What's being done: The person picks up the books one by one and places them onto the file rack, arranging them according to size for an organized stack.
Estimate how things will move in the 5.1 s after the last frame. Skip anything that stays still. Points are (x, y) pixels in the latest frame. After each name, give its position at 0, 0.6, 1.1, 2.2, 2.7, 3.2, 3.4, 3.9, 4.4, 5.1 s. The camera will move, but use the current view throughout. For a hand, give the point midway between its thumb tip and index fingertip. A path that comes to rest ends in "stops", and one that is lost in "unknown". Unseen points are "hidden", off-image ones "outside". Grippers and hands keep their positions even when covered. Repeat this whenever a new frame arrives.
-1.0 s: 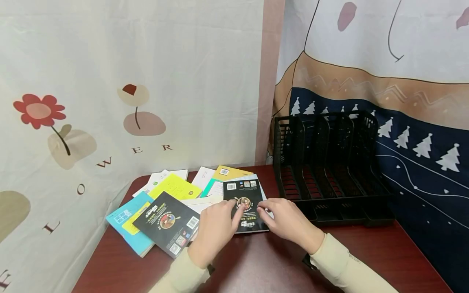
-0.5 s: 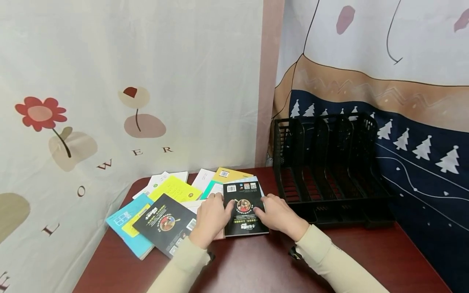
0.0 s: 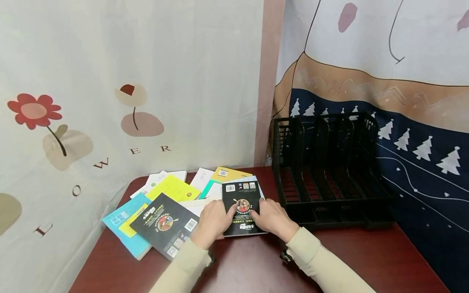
black paperback book: (243, 207) (246, 203) (242, 188) (253, 186) (248, 203) (253, 192) (253, 182) (250, 179) (246, 192) (250, 190)
left hand: (222, 210) (230, 201) (222, 187) (233, 181) (232, 193) (229, 178) (219, 169) (223, 174) (222, 179) (225, 170)
right hand: (250, 208) (251, 208) (252, 195) (267, 174) (253, 187) (262, 183) (267, 176) (263, 178) (263, 181) (257, 191)

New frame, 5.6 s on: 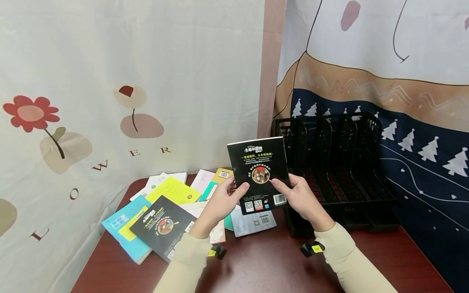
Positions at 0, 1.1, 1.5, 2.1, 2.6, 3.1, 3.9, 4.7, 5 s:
black paperback book: (259, 174) (264, 188) (279, 173) (313, 157) (300, 158) (289, 158) (285, 161) stops
left hand: (243, 180) (246, 191) (247, 185) (281, 198) (284, 205) (285, 206) (286, 206) (284, 207) (278, 203)
right hand: (263, 179) (269, 176) (282, 166) (315, 151) (299, 152) (281, 147) (278, 154) (280, 173) (284, 180)

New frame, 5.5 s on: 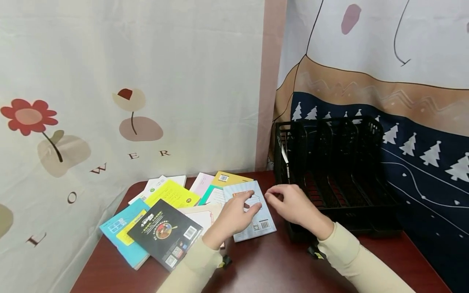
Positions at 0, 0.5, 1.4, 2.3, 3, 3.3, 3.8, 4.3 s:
pale blue book with orange title: (249, 211) (248, 210) (247, 210) (246, 185) (252, 186) (254, 189) (257, 195) (259, 195)
left hand: (252, 199) (233, 207) (230, 212) (229, 188) (230, 183) (233, 183) (236, 186) (239, 190)
right hand: (261, 195) (253, 209) (255, 205) (253, 183) (264, 182) (265, 177) (265, 175) (263, 179)

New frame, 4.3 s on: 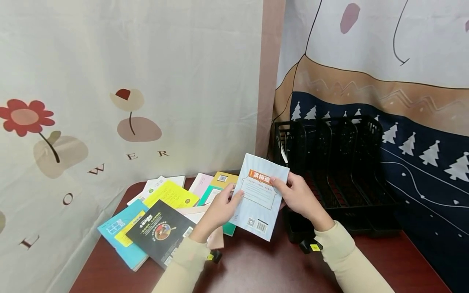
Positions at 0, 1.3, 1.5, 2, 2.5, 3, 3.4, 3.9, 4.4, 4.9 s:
pale blue book with orange title: (259, 196) (311, 189) (324, 187) (336, 170) (321, 163) (312, 167) (311, 166) stops
left hand: (238, 190) (272, 203) (278, 206) (281, 209) stops
right hand: (263, 179) (315, 167) (328, 165) (341, 155) (323, 145) (309, 147) (305, 145) (301, 152) (299, 160) (304, 176)

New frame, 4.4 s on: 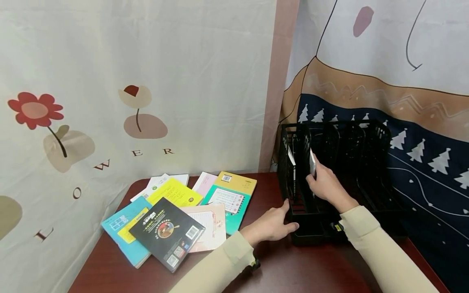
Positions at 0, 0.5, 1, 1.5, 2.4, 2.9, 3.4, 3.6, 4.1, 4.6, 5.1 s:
black paperback book: (167, 234) (167, 234) (167, 234) (167, 234) (170, 233) (170, 234) (184, 226) (197, 215) (238, 192) (256, 190) (250, 194)
left hand: (287, 212) (286, 211) (272, 212) (222, 210) (144, 208) (149, 211) (159, 204) (169, 197) (204, 180) (223, 178) (221, 178)
right hand: (305, 163) (310, 179) (300, 197) (253, 221) (197, 249) (195, 247) (208, 232) (219, 216) (254, 181) (271, 174) (266, 177)

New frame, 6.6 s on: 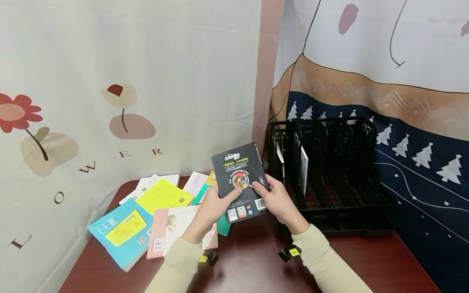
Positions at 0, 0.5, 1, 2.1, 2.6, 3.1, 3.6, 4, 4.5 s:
black paperback book: (241, 181) (243, 191) (249, 200) (277, 188) (305, 184) (311, 172) (296, 167) (287, 164) (286, 161)
left hand: (234, 189) (231, 196) (236, 201) (243, 202) (266, 200) (275, 202) (276, 205) (276, 204) (276, 201)
right hand: (246, 181) (253, 179) (257, 178) (283, 166) (309, 162) (317, 150) (295, 150) (283, 150) (279, 149)

